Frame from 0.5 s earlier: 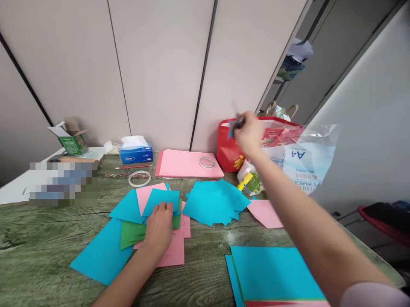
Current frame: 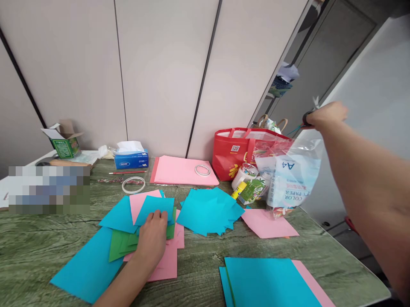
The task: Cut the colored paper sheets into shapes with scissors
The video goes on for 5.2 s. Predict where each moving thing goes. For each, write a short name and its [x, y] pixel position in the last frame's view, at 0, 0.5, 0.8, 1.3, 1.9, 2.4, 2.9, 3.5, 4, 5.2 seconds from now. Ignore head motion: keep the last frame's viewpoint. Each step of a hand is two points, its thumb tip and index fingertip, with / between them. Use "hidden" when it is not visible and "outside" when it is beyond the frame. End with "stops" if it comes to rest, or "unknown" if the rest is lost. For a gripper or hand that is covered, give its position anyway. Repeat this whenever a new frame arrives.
black-handled scissors: [311, 113] [292, 148] [266, 193] [203, 196] [203, 203] [194, 221] [192, 219] [202, 210] [175, 239] [179, 236]
teal paper star cutout: [298, 130] [281, 160] [262, 206] stops
folded blue paper sheet: [155, 211] [155, 210] [167, 214] [172, 193] [175, 189] [186, 199] [153, 196] [156, 193] [157, 192] [165, 200]
left hand: [156, 227]/[164, 222] [157, 225]/[165, 221] [161, 210]/[165, 202] [156, 199]/[149, 190] [176, 207]/[178, 205] [187, 232]/[188, 208] [166, 202]/[166, 208] [163, 200]/[162, 199] [165, 198]/[163, 213] [171, 208]/[166, 211]
right hand: [308, 103]/[316, 117] [288, 146]/[286, 148] [264, 193]/[261, 190] [190, 199]/[196, 191] [187, 204]/[193, 196] [179, 215]/[187, 207] [180, 214]/[187, 203] [190, 206]/[193, 198] [162, 265]/[162, 242] [165, 250]/[165, 238]

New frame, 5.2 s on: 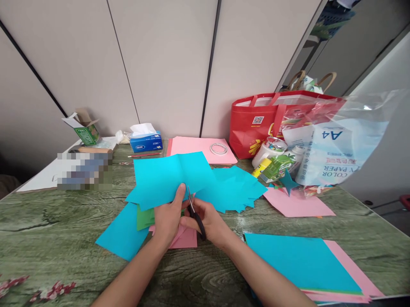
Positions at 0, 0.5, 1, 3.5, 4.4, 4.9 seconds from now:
left hand: [184, 187]/[180, 189] [184, 187]/[180, 190] [184, 187]/[183, 198] unknown
right hand: [180, 226]/[181, 214] [180, 224]/[180, 215] [179, 223]/[181, 210] [179, 221]/[187, 213] [178, 219]/[183, 212] [180, 216]/[192, 207]

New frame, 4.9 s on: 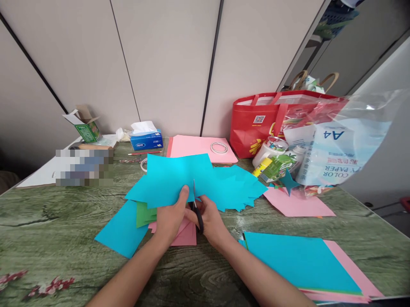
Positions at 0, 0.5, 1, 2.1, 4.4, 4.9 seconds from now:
black-handled scissors: [197, 210] [197, 209] [197, 209] [199, 207] [227, 189] [211, 196]
folded blue paper sheet: [183, 178] [183, 179] [183, 180] [184, 179] [196, 167] [185, 190]
left hand: [187, 188]/[182, 188] [185, 187]/[183, 190] [185, 187]/[183, 191] [187, 187]/[180, 184] [200, 200]/[209, 187] [148, 176]/[185, 171]
right hand: [179, 213]/[191, 205] [178, 214]/[190, 208] [180, 213]/[189, 209] [183, 211]/[196, 202] [214, 185]/[214, 177] [202, 200]/[198, 193]

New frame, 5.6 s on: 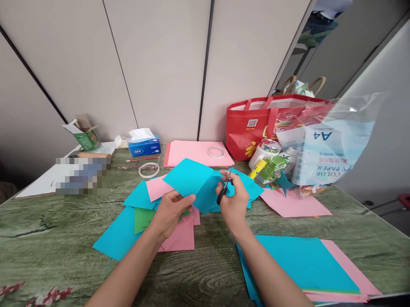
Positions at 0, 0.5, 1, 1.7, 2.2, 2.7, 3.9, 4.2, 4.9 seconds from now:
black-handled scissors: [225, 187] [225, 189] [189, 220] [193, 215] [193, 215] stops
folded blue paper sheet: [195, 182] [191, 181] [170, 171] [179, 177] [178, 177] [178, 178] [179, 177] [179, 177] [181, 180]
left hand: [198, 196]/[193, 201] [192, 191]/[188, 197] [178, 180]/[173, 191] [188, 186]/[188, 189] [187, 186]/[188, 191] [187, 186]/[186, 188] [184, 188]/[190, 190] [185, 186]/[190, 191] [189, 190]/[188, 187]
right hand: [222, 183]/[221, 173] [217, 185]/[223, 171] [174, 239]/[175, 220] [179, 229]/[185, 207] [178, 231]/[185, 208] [177, 231]/[186, 208] [178, 222]/[183, 207] [178, 220]/[184, 209] [176, 221]/[187, 206]

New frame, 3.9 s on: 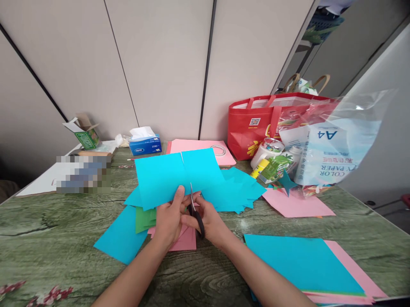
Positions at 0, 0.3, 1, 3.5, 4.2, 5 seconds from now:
black-handled scissors: [195, 212] [195, 212] [197, 212] [199, 208] [197, 207] [223, 189]
folded blue paper sheet: [181, 177] [180, 176] [182, 180] hidden [187, 178] [189, 178]
right hand: [180, 222]/[185, 207] [180, 220]/[186, 209] [178, 221]/[189, 206] [182, 214]/[192, 214] [180, 212]/[189, 208] [218, 179]/[215, 182]

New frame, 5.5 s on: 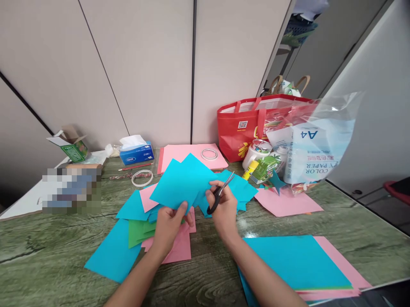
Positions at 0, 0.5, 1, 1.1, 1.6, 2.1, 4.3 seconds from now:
black-handled scissors: [219, 194] [227, 190] [234, 185] [226, 187] [213, 193] [219, 189] [219, 193]
folded blue paper sheet: [184, 182] [193, 185] [230, 190] stops
folded pink paper sheet: [148, 198] [148, 198] [157, 190] [159, 189] [182, 193] [190, 188] [183, 196]
left hand: [189, 203]/[192, 224] [195, 206]/[190, 221] [161, 201]/[161, 192] [161, 198]/[165, 191] [167, 194]/[167, 190] [167, 191]/[177, 194] [178, 198]/[181, 202]
right hand: [208, 190]/[211, 185] [213, 185]/[219, 182] [225, 180]/[229, 175] [212, 183]/[218, 178] [198, 194]/[206, 186] [204, 189]/[211, 184] [209, 189]/[212, 183]

